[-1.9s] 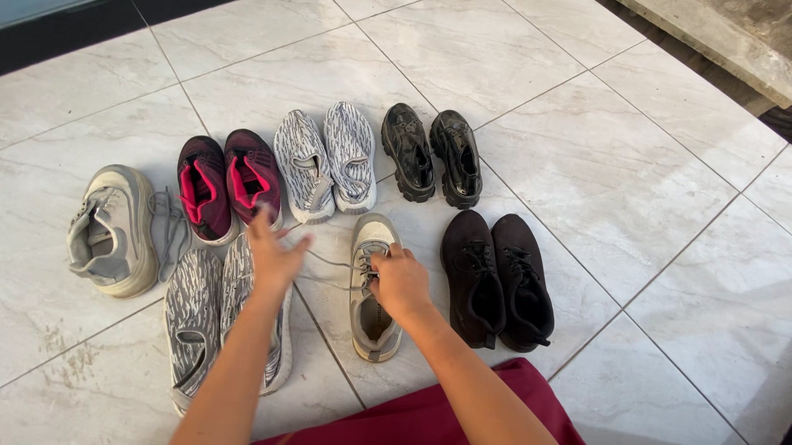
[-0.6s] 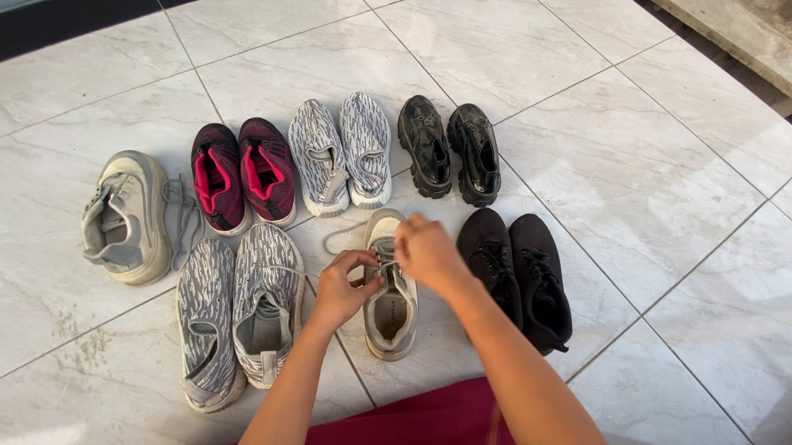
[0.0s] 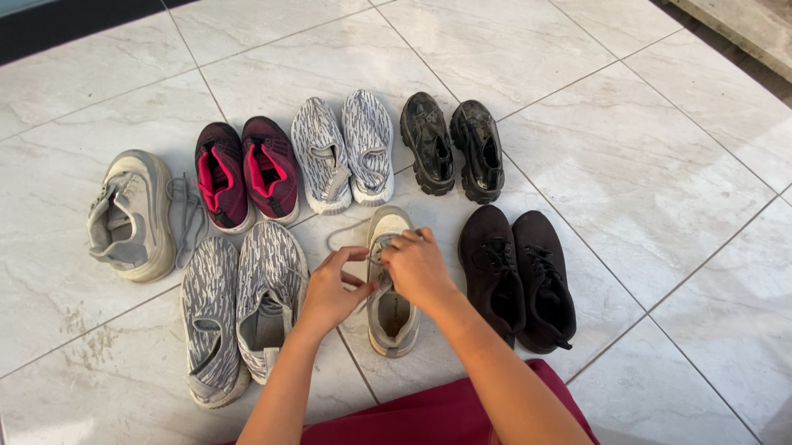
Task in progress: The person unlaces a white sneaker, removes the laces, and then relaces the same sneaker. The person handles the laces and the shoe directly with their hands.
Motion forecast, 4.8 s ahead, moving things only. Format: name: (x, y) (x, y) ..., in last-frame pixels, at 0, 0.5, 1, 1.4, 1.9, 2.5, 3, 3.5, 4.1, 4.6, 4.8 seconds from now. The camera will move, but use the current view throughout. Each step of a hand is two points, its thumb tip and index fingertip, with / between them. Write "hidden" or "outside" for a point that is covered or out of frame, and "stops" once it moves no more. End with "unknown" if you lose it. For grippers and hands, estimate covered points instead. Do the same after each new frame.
white and grey sneaker: (392, 282) (388, 277) (382, 235) (379, 227) (381, 225) (378, 225) (362, 223) (338, 225) (354, 228) (376, 228) (383, 215)
grey shoelace: (384, 257) (389, 251) (386, 226) (380, 218) (379, 212) (371, 216) (383, 222) (386, 209) (351, 218) (376, 221) (387, 214)
left hand: (376, 286)/(365, 253) (393, 302)/(363, 261) (345, 262)/(352, 224) (342, 258)/(347, 216) (342, 257)/(348, 212) (339, 262)/(341, 219) (320, 268)/(331, 213) (304, 261)/(305, 213) (318, 273)/(305, 211) (344, 273)/(344, 233) (365, 259)/(355, 224)
right hand: (390, 266)/(387, 264) (395, 234)/(394, 235) (397, 238)/(403, 239) (386, 221)/(389, 218) (373, 239)/(377, 232) (370, 246)/(365, 233) (425, 204)/(425, 202) (518, 163)/(518, 153) (366, 274)/(402, 202) (388, 276)/(422, 183) (403, 261)/(433, 185)

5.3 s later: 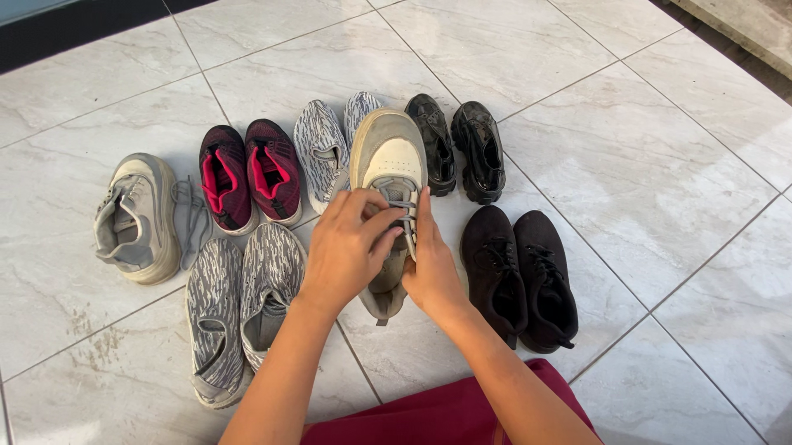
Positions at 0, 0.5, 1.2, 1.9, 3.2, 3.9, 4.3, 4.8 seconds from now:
white and grey sneaker: (389, 214) (387, 212) (372, 218) (381, 221) (383, 218) stops
grey shoelace: (398, 210) (395, 211) (372, 206) (390, 221) (379, 212) (366, 206) (387, 210) (381, 209)
left hand: (394, 233)/(396, 214) (383, 212)/(381, 203) (378, 216)/(314, 157) (372, 219)/(380, 210) (343, 204)/(369, 175) (304, 179)/(303, 169) (367, 214)/(385, 180) (355, 194)/(356, 186)
right hand: (414, 260)/(432, 187) (416, 260)/(427, 185) (398, 258)/(431, 187) (391, 270)/(422, 189) (390, 269)/(428, 191) (399, 267)/(431, 191) stops

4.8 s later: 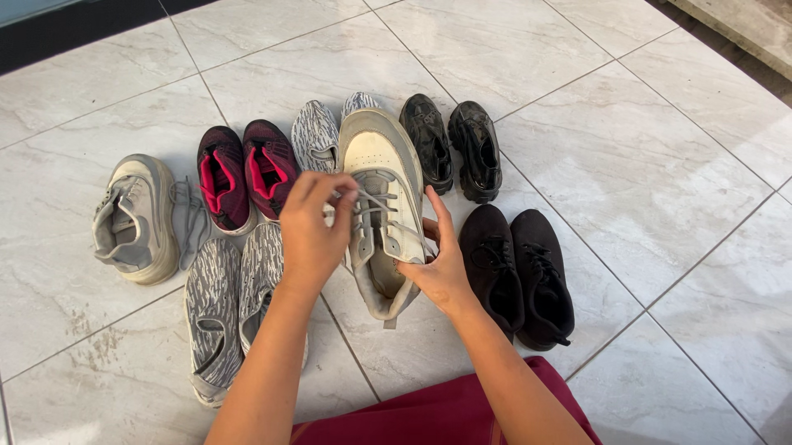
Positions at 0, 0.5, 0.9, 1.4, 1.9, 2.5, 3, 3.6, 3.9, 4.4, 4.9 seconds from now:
white and grey sneaker: (382, 214) (382, 216) (377, 219) (377, 218) (378, 221) (394, 210) (398, 204) (372, 218) (382, 225) (379, 226) (382, 237)
grey shoelace: (377, 208) (383, 212) (385, 215) (390, 220) (379, 212) (366, 201) (389, 199) (365, 217) (368, 220) (379, 218) (375, 233)
left hand: (352, 193)/(352, 184) (379, 222)/(396, 204) (374, 219)/(381, 210) (376, 232)/(399, 218) (365, 209)/(369, 197) (219, 138)/(212, 129) (322, 217)/(322, 219) (384, 255)/(340, 196) (398, 263)/(352, 200) (395, 264)/(336, 190) (396, 265)/(350, 189)
right hand: (398, 266)/(430, 189) (397, 268)/(433, 190) (396, 269)/(432, 187) (396, 270)/(434, 188) (394, 267)/(435, 185) (408, 257)/(453, 186) (409, 251)/(456, 184) (390, 239)/(403, 184) (380, 228)/(385, 222) (405, 213)/(404, 198) (392, 221)/(397, 219)

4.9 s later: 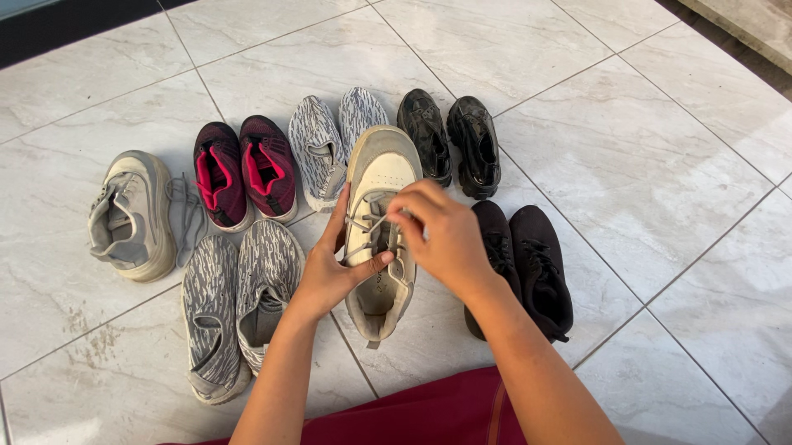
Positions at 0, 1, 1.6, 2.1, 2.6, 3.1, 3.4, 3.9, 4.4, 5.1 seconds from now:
white and grey sneaker: (380, 232) (378, 233) (376, 234) (380, 236) (383, 238) (360, 237) (360, 235) (378, 242) (401, 231) (397, 234)
grey shoelace: (372, 229) (380, 223) (367, 225) (382, 223) (370, 228) (386, 217) (383, 217) (375, 228) (384, 228) (408, 224)
left hand: (394, 260)/(347, 184) (391, 258)/(344, 187) (388, 254)/(341, 191) (391, 258)/(346, 192) (392, 263)/(348, 196) (367, 260)/(321, 197) (367, 259)/(321, 196) (382, 267)/(338, 199) (365, 242)/(355, 245) (394, 225)/(401, 218)
right hand: (389, 217)/(395, 214) (408, 208)/(408, 205) (375, 237)/(373, 228) (420, 217)/(415, 204) (386, 218)/(387, 216) (531, 132)/(534, 128) (484, 173)/(502, 115) (381, 256)/(418, 187) (398, 244)/(451, 181) (395, 248)/(446, 184)

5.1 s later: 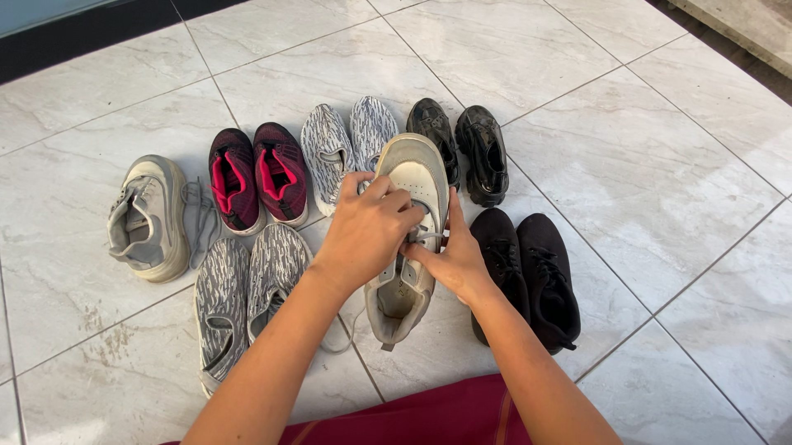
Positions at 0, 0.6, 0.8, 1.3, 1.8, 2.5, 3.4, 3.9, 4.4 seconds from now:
white and grey sneaker: (406, 239) (405, 240) (400, 245) (400, 243) (401, 244) (399, 246) (397, 251) stops
grey shoelace: (418, 229) (409, 225) (410, 232) (402, 222) (393, 228) (401, 228) (399, 231) (383, 227) (397, 238)
left hand: (404, 229)/(411, 223) (400, 229)/(410, 198) (403, 245)/(420, 227) (389, 215)/(391, 207) (322, 187)/(316, 177) (382, 221)/(394, 212) (396, 251)/(410, 239) (357, 202)/(359, 193) (402, 261)/(426, 242)
right hand: (404, 252)/(454, 191) (404, 249)/(451, 191) (400, 253)/(448, 193) (396, 254)/(441, 187) (398, 253)/(442, 188) (397, 257)/(439, 190) (400, 260)/(444, 200) stops

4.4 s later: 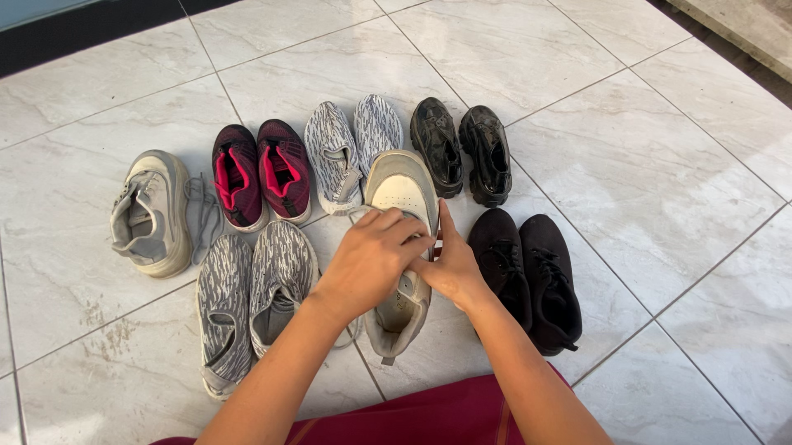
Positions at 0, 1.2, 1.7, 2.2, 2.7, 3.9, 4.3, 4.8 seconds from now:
grey shoelace: (401, 237) (374, 224) (394, 234) (395, 241) (385, 249) (384, 249) (399, 224) (377, 249)
left hand: (405, 260)/(429, 242) (252, 175)/(245, 160) (362, 229)/(356, 242) (386, 224)/(370, 211) (378, 223)/(374, 218) (378, 230)/(369, 213) (367, 225)/(361, 207) (366, 227)/(360, 207)
right hand: (407, 265)/(446, 201) (413, 253)/(455, 200) (405, 253)/(445, 194) (408, 262)/(439, 203) (394, 243)/(389, 236) (401, 235)/(404, 232) (450, 196)/(451, 195) (391, 255)/(374, 230)

